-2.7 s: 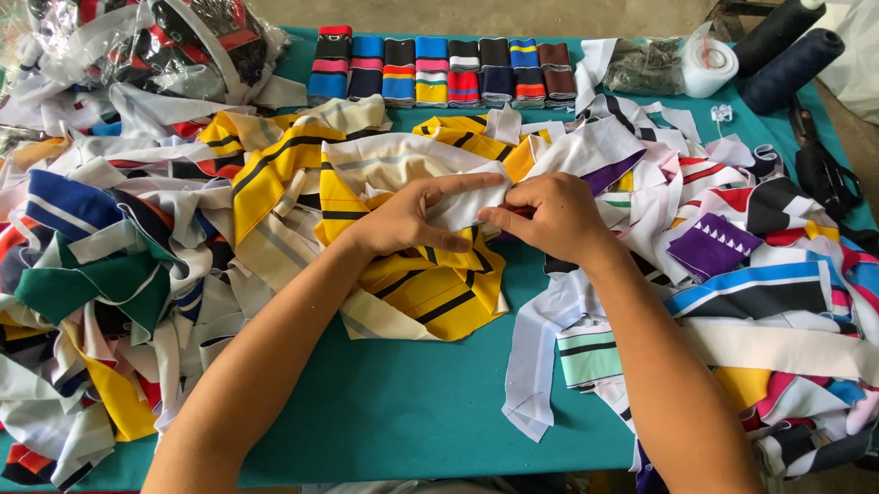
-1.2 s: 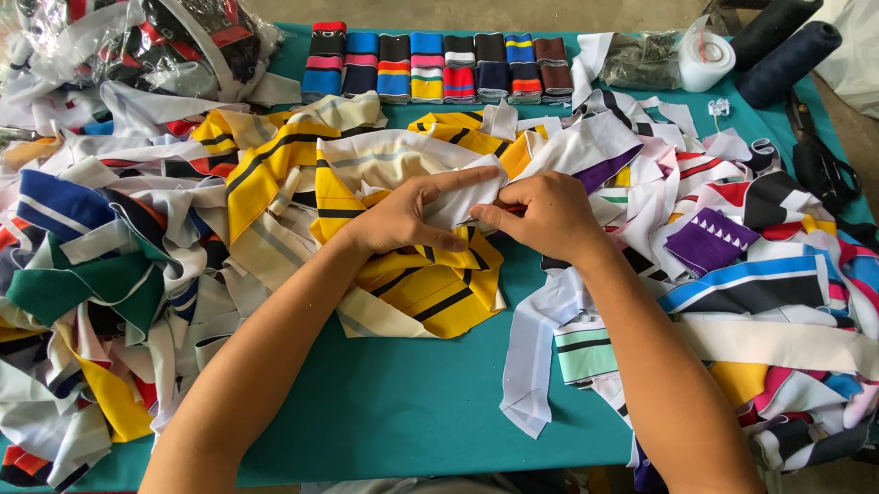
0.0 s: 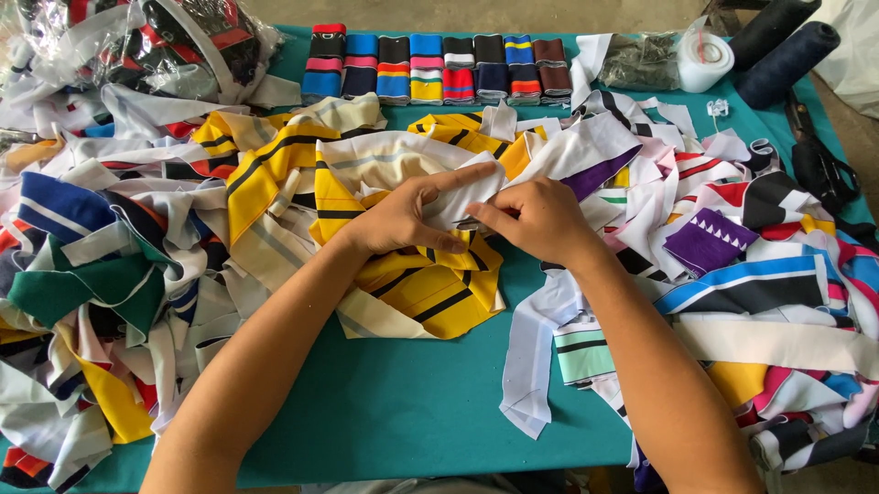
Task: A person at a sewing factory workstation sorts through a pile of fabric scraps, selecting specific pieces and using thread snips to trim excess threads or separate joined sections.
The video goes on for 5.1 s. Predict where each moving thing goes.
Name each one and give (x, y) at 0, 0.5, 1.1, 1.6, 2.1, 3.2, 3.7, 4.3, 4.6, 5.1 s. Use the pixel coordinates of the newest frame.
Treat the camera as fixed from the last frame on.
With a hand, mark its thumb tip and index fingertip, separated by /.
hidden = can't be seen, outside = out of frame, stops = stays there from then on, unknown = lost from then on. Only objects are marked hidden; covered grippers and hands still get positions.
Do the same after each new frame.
yellow black-striped fabric with joined white sections: (423, 254) (427, 246) (443, 196) (393, 100) (405, 151) (386, 151) (469, 148) (566, 167) (514, 207) (423, 172)
red-handled thread snips: (489, 217) (516, 195) (556, 168) (580, 170) (561, 169) (495, 188) (548, 179) (530, 183) (520, 185) (501, 188)
left hand: (464, 256)/(493, 166) (457, 239)/(479, 129) (512, 289)/(537, 284) (405, 104)/(344, 59) (454, 163)/(496, 173) (467, 175)/(450, 175) (467, 117)/(472, 113) (450, 111)/(494, 140) (477, 169)/(503, 219) (368, 103)/(443, 125)
right hand: (473, 199)/(501, 234) (469, 221)/(463, 185) (560, 136)/(555, 104) (556, 151)/(548, 115) (513, 175)/(499, 163) (457, 215)/(474, 180) (526, 181)/(525, 162) (713, 209)/(731, 167) (543, 259)/(538, 199) (478, 206)/(459, 174)

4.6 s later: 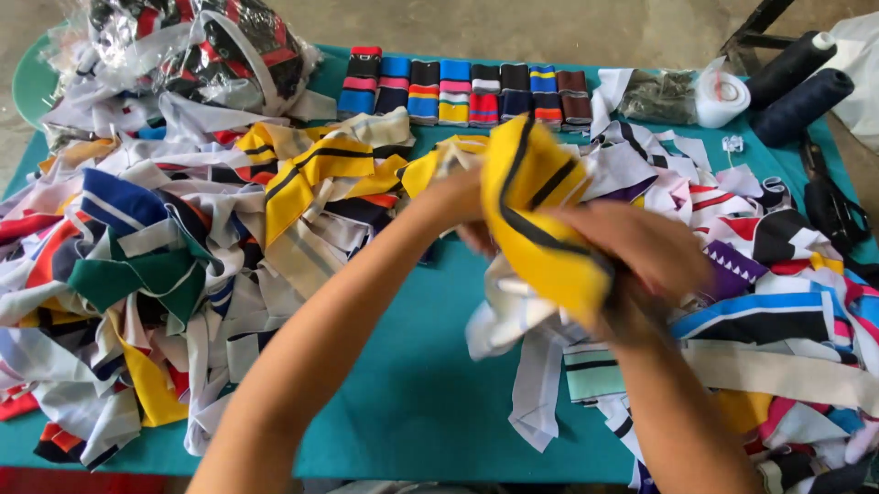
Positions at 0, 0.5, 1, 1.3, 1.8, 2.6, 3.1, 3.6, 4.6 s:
yellow black-striped fabric with joined white sections: (533, 226) (449, 188) (453, 201) (461, 198) (462, 195) (456, 197) (453, 196) (450, 188) (446, 185)
red-handled thread snips: (539, 206) (521, 208) (535, 235) (541, 216) (518, 228) (546, 218) (509, 231) (494, 227) (481, 233)
left hand: (497, 188)/(519, 236) (402, 123)/(469, 145) (465, 209)/(465, 192) (462, 202)/(473, 191) (474, 214)/(478, 194) (481, 221)/(471, 187) (478, 222)/(467, 190) (471, 204)/(453, 173) (463, 224)/(453, 180)
right hand: (560, 276)/(558, 220) (498, 223)/(483, 192) (499, 231)/(500, 229) (507, 218)/(515, 226) (486, 232)/(496, 207) (523, 203)/(532, 191) (483, 229)/(487, 234) (500, 212)/(478, 252) (496, 230)/(490, 276)

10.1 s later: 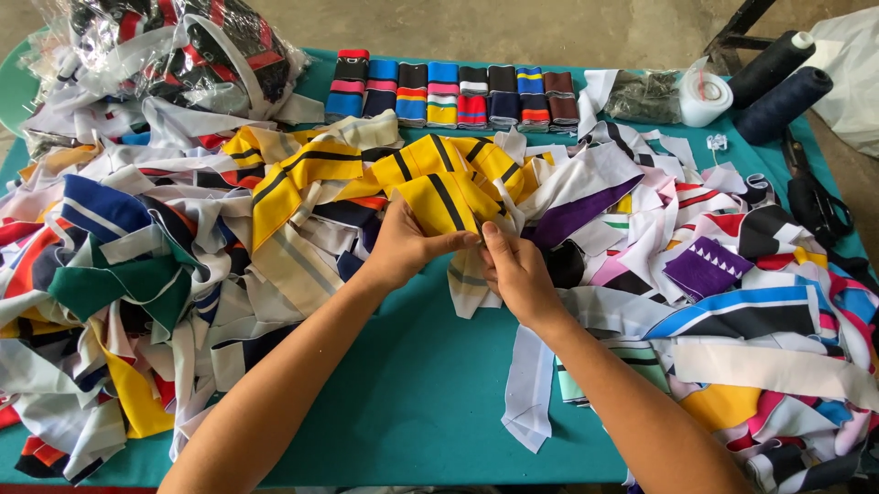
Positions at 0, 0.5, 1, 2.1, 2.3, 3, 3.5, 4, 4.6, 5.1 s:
yellow black-striped fabric with joined white sections: (446, 192) (447, 194) (449, 195) (453, 201) (452, 200) (455, 204) (456, 204) (443, 191) (497, 193) (472, 213)
red-handled thread snips: (483, 239) (484, 242) (486, 244) (490, 250) (489, 249) (492, 251) (494, 252) (548, 203) stops
left hand: (478, 237)/(460, 196) (478, 242)/(464, 197) (482, 247)/(467, 200) (482, 263)/(474, 210) (479, 264)/(473, 211) (480, 269)/(476, 213) (480, 272)/(479, 220) (466, 225)/(447, 186) (417, 172)/(438, 171) (449, 227)/(457, 216)
right hand: (490, 221)/(497, 271) (489, 221)/(495, 269) (490, 220)/(494, 266) (496, 220)/(497, 265) (495, 218)/(496, 265) (497, 220)/(499, 264) (496, 218)/(504, 267) (507, 203)/(528, 219) (594, 196)/(612, 185) (538, 203)/(534, 188)

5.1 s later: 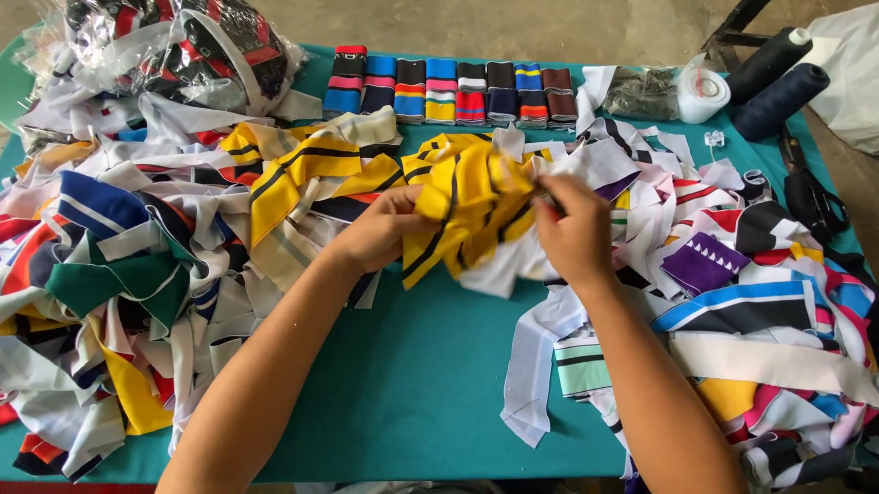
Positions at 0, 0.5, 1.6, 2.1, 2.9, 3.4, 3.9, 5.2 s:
yellow black-striped fabric with joined white sections: (470, 209) (468, 237) (459, 214) (457, 213) (455, 215) (450, 213) (465, 209) (458, 189)
red-handled thread snips: (547, 200) (512, 216) (570, 179) (508, 246) (530, 228) (529, 217) (553, 248) (509, 204)
left hand: (447, 223)/(454, 212) (464, 275)/(444, 276) (381, 147)/(372, 132) (409, 230)/(381, 245) (420, 219)/(402, 246) (410, 192)/(416, 219) (417, 203)/(424, 204) (443, 168)/(463, 174)
right hand: (535, 199)/(532, 183) (505, 228)/(510, 220) (545, 193)/(563, 155) (484, 257)/(509, 251) (520, 200)/(506, 211) (574, 184)/(511, 219) (636, 227)/(534, 280) (483, 214)/(483, 210)

